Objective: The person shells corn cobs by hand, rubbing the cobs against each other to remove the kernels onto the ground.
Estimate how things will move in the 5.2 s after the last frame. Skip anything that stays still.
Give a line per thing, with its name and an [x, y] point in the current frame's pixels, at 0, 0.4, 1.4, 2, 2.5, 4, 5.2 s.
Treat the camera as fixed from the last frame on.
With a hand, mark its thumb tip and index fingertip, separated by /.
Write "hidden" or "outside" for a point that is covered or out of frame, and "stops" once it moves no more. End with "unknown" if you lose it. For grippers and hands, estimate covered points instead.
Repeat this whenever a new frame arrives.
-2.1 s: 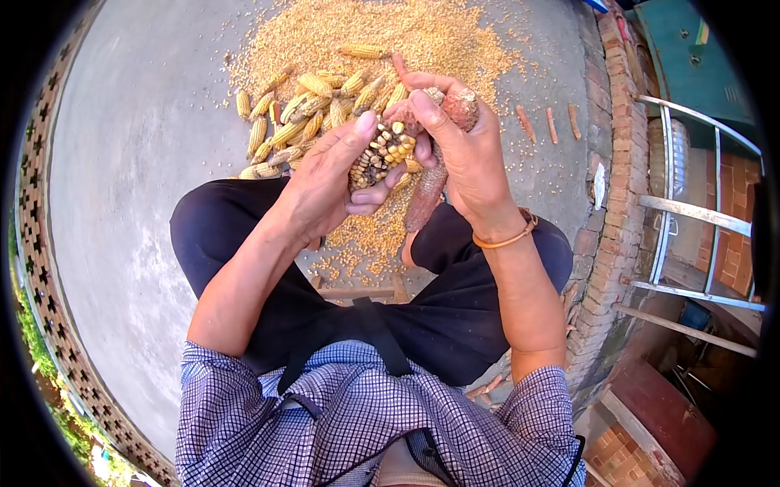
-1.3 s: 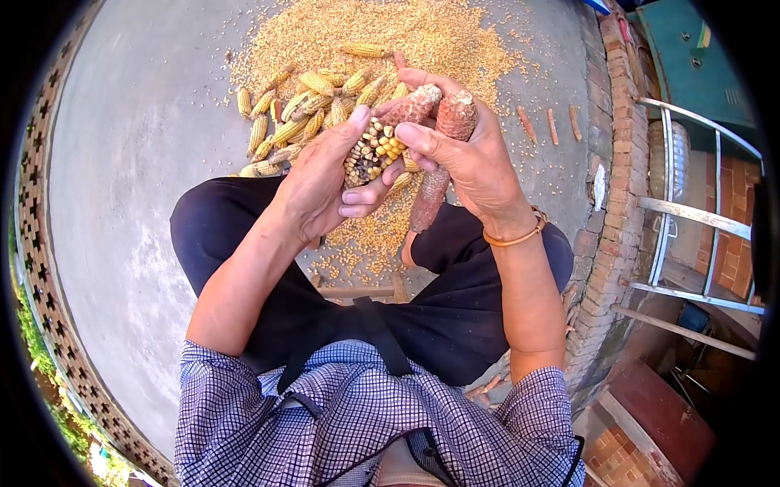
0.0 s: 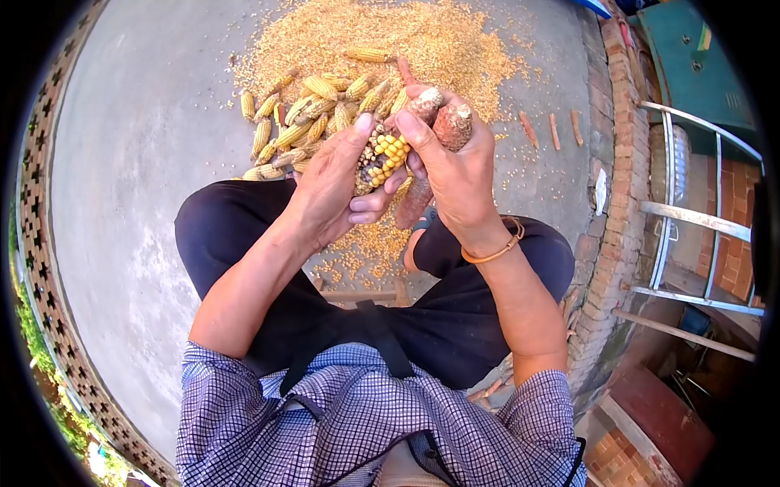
partly shelled corn cob with dark and yellow kernels: [394, 141] [396, 139] [392, 141] [394, 141] [388, 139] [405, 150] [407, 153]
bare reddish corn cob: [433, 167] [434, 166] [425, 170] [419, 170] [419, 176] [449, 171] [447, 169]
left hand: [361, 112]/[401, 152] [369, 108]/[407, 137] [367, 113]/[400, 146] [371, 113]/[400, 137] [367, 114]/[400, 143] [382, 120]/[414, 149] [392, 123]/[424, 152]
right hand: [397, 122]/[406, 98] [399, 120]/[412, 93] [391, 126]/[413, 89] [393, 120]/[402, 97] [402, 115]/[405, 98] [430, 104]/[423, 110] [423, 108]/[427, 111]

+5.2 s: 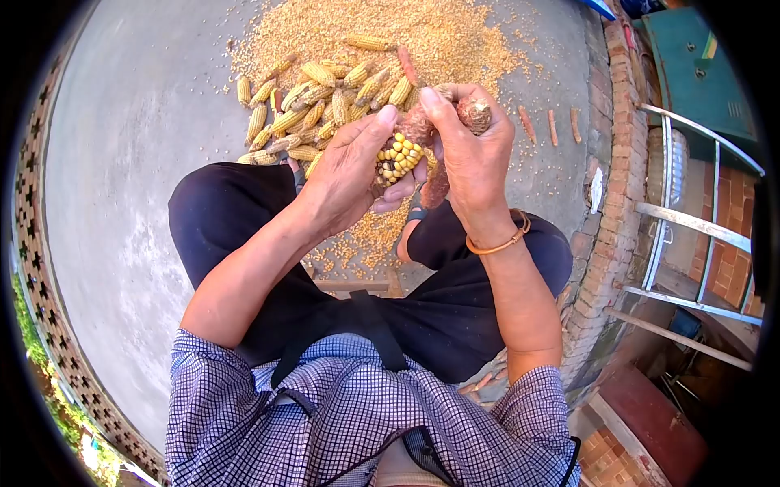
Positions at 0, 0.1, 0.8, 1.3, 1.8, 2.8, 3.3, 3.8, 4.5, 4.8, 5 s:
partly shelled corn cob with dark and yellow kernels: [409, 138] [411, 138] [417, 136] [416, 143] [412, 138] [413, 151] [453, 147] [500, 143] [494, 143] stops
bare reddish corn cob: [450, 156] [450, 156] [449, 157] [449, 161] [451, 158] [451, 160] [483, 128] [488, 156] [476, 158] stops
handful of discolored corn kernels: hidden hidden hidden hidden hidden hidden [385, 147] [383, 141] [358, 126] stops
left hand: [396, 107]/[427, 138] [402, 107]/[428, 135] [406, 119]/[438, 133] [411, 122]/[434, 139] [395, 112]/[423, 140] [401, 113]/[428, 150] [358, 88]/[431, 135] [322, 74]/[436, 112] [339, 89]/[412, 73] [357, 122]/[413, 71] [354, 129]/[410, 69]
right hand: [428, 93]/[432, 97] [427, 92]/[433, 97] [435, 91]/[440, 99] [430, 94]/[438, 102] [427, 94]/[427, 93] [425, 98]/[424, 101] [464, 82]/[447, 83] [512, 75]/[489, 71] [506, 74]/[484, 72] stops

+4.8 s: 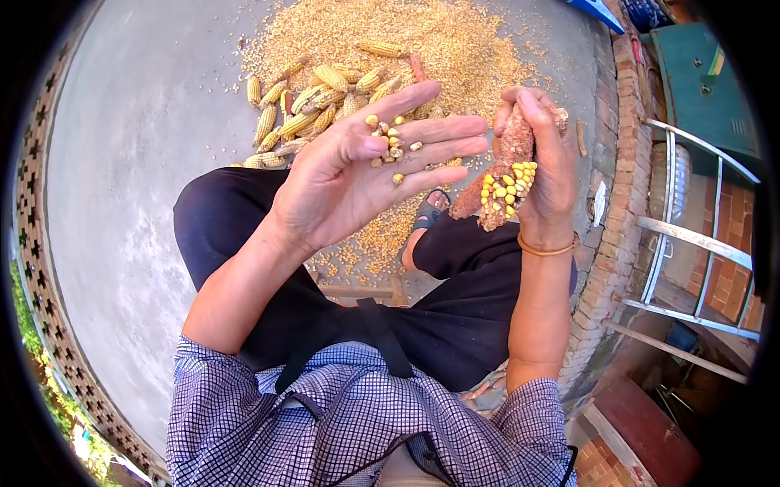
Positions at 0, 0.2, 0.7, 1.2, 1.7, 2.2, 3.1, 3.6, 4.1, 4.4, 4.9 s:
partly shelled corn cob with dark and yellow kernels: [512, 166] [510, 166] [514, 163] [516, 164] [523, 161] [522, 156] [522, 186] [563, 188] [505, 118] [492, 122] [471, 137]
bare reddish corn cob: [494, 179] [493, 179] [496, 177] [499, 180] [501, 178] [500, 179] [509, 231] [569, 222] [523, 191] [511, 189] [485, 190]
handful of discolored corn kernels: [389, 139] [389, 138] [389, 141] [399, 163] [401, 159] [395, 156] hidden hidden hidden hidden hidden
left hand: [393, 140]/[442, 88] [389, 147]/[439, 86] [404, 141]/[437, 88] [409, 154]/[430, 106] [388, 115]/[447, 102] [373, 99]/[447, 103] [634, 429]/[646, 408] [502, 135]/[502, 126] [470, 145]/[489, 106] [460, 166]/[479, 108] [438, 141]/[471, 144]
right hand: [528, 97]/[506, 95] [526, 98]/[504, 96] [532, 98]/[509, 94] [539, 97]/[515, 90] [543, 98]/[520, 91] [545, 95]/[524, 88] [566, 168]/[553, 174] [615, 159]/[599, 148] [506, 152]/[542, 68] [497, 146]/[534, 62] [484, 113]/[480, 84]

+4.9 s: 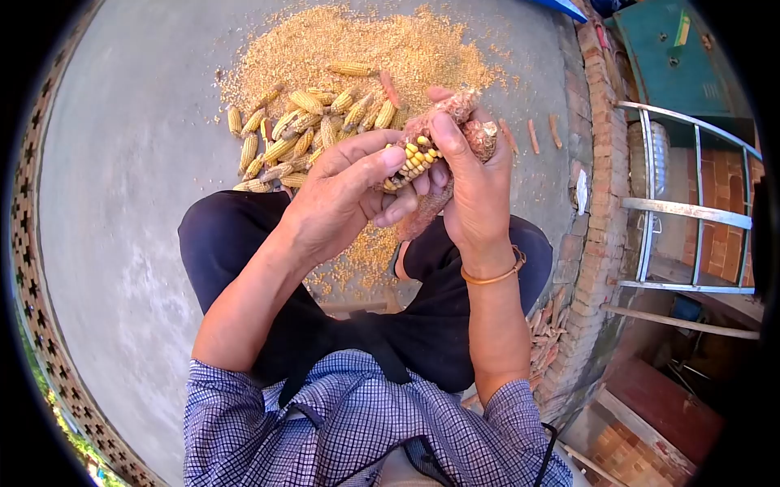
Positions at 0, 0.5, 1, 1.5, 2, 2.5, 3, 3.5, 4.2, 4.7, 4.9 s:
partly shelled corn cob with dark and yellow kernels: [427, 140] [422, 150] [414, 162] [452, 158] [483, 144] [442, 156] [558, 151] hidden hidden hidden hidden
bare reddish corn cob: [445, 185] [450, 184] [452, 182] [464, 187] [479, 182] [472, 188] [560, 198] hidden hidden [557, 297] [562, 291]
left hand: [396, 147]/[430, 147] [396, 136]/[431, 150] [389, 139]/[425, 163] [356, 115]/[421, 141] [332, 101]/[425, 123] [369, 124]/[421, 139] [411, 161]/[435, 150] [398, 170]/[415, 150] [574, 441]/[609, 418] [329, 147]/[328, 130] [313, 115]/[312, 104]
right hand: [433, 117]/[431, 92] [442, 113]/[425, 116] [425, 122]/[428, 135] [479, 99]/[460, 115] [519, 99]/[498, 105] [466, 109]/[463, 122] [599, 122]/[580, 136] [547, 370]/[551, 377] [466, 346]/[475, 346] [547, 280]/[552, 277] [549, 263]/[562, 254]

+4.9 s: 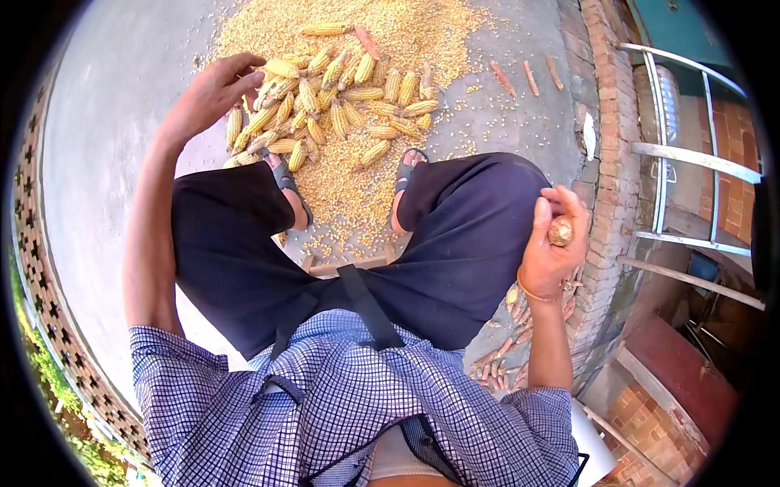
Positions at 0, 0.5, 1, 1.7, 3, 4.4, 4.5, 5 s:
bare reddish corn cob: [559, 234] [559, 237] [560, 237] [554, 228] [393, 55] [380, 75] [382, 69] [382, 55]
full yellow ear of corn: [374, 153] [374, 153] [374, 153] [383, 129] [297, 57] [313, 86] [311, 87] [318, 86]
left hand: [261, 75]/[264, 66] [364, 143]/[358, 143] [371, 171]/[382, 163] [370, 141]/[367, 120] [232, 54]/[342, 42] [282, 56]/[342, 77] [275, 54]/[346, 78] [295, 67]/[342, 60]
right hand: [542, 200]/[556, 190] [547, 203]/[557, 196] [550, 208]/[561, 197] [538, 201]/[561, 182] outside [353, 9]/[336, 26] [359, 4]/[338, 19] [340, 17]/[344, 17]

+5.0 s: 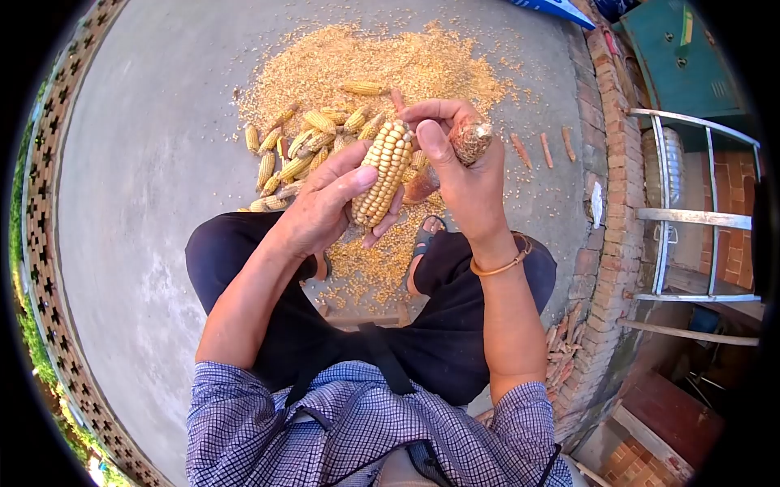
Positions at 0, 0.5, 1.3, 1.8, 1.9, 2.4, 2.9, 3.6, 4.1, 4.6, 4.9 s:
bare reddish corn cob: [446, 163] [443, 168] [439, 180] [432, 182] [431, 183] [431, 181] [440, 175] [426, 173] [428, 192] [419, 205] [434, 183]
full yellow ear of corn: [383, 173] [367, 179] [389, 187] [369, 183] [366, 181] [361, 184] [371, 195] [372, 211] [364, 212] [365, 221] [365, 214]
left hand: [376, 162]/[405, 153] [372, 195]/[396, 185] [410, 215]/[409, 174] [390, 216]/[397, 184] [386, 210]/[396, 185] [359, 187]/[395, 193] [371, 191]/[400, 200] [398, 196]/[402, 190] [391, 200]/[397, 189] [396, 211]/[404, 203] [390, 210]/[401, 193]
right hand: [418, 125]/[416, 118] [404, 147]/[412, 121] [417, 118]/[406, 136] [431, 114]/[401, 122] [431, 118]/[402, 125] [388, 150]/[384, 139] [394, 160]/[391, 148] [391, 180]/[403, 173] [395, 201]/[397, 182] [399, 219]/[407, 193] [401, 184]/[398, 169]

